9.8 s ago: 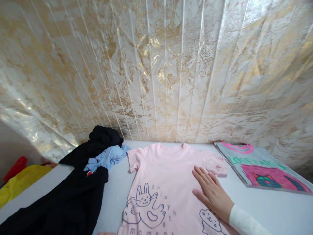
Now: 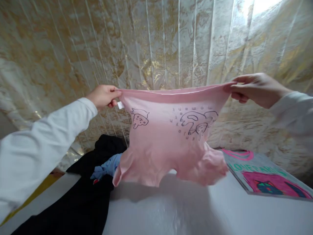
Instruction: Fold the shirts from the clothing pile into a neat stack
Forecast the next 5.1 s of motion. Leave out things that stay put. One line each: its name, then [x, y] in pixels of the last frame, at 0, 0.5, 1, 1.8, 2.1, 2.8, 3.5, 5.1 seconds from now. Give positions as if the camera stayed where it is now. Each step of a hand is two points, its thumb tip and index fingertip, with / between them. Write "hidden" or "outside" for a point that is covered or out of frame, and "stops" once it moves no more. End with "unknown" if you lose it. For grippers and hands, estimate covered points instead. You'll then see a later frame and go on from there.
pink T-shirt with bunny print: [169, 134] [173, 164] [178, 193] [178, 193] [181, 183] [178, 191] stops

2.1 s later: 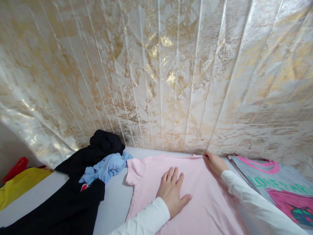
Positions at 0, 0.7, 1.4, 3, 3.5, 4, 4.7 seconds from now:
pink T-shirt with bunny print: [188, 196] [184, 209] stops
left hand: [192, 197]/[184, 174] [172, 173]/[167, 161] [167, 169]/[159, 157] [231, 207]/[245, 204] [237, 215]/[242, 207] outside outside
right hand: [204, 157]/[203, 159] [193, 173]/[192, 163] [197, 173]/[199, 161] unknown

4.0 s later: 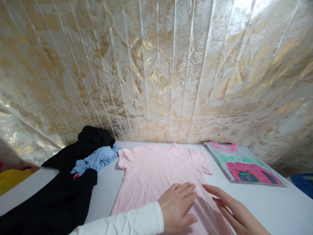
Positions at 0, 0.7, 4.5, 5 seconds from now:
left hand: [200, 224]/[198, 194] outside unknown
right hand: [215, 208]/[204, 192] [195, 192]/[189, 175] [186, 190]/[183, 173] [133, 179]/[133, 165]

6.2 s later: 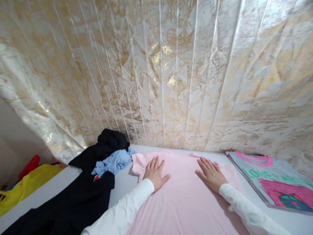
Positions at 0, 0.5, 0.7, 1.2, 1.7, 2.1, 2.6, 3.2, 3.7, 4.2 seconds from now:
pink T-shirt with bunny print: [183, 193] [183, 193] [183, 193] [178, 186] [178, 184] [182, 193] stops
left hand: [169, 175]/[163, 160] [165, 162]/[159, 153] [162, 162]/[155, 152] [162, 162]/[157, 153] [160, 162]/[153, 152] [166, 166]/[164, 156] [161, 168]/[160, 158] [161, 197]/[159, 178] outside/[161, 219] outside/[161, 206]
right hand: [195, 171]/[196, 161] [184, 165]/[186, 156] [180, 160]/[180, 152] [162, 149]/[165, 150] [168, 153]/[167, 151] [198, 165]/[202, 157] [199, 170]/[200, 160] [206, 211]/[205, 188] unknown

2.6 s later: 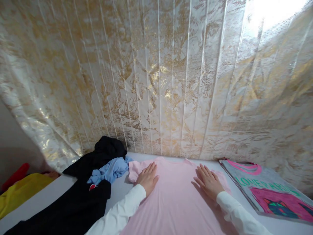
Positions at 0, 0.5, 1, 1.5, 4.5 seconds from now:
pink T-shirt with bunny print: [178, 197] [178, 197] [178, 197] [178, 197] [187, 196]
left hand: [158, 176]/[158, 166] [158, 205]/[156, 185] outside/[158, 227] outside/[158, 214] [169, 208]/[174, 202]
right hand: [195, 178]/[196, 168] [202, 219]/[200, 195] unknown

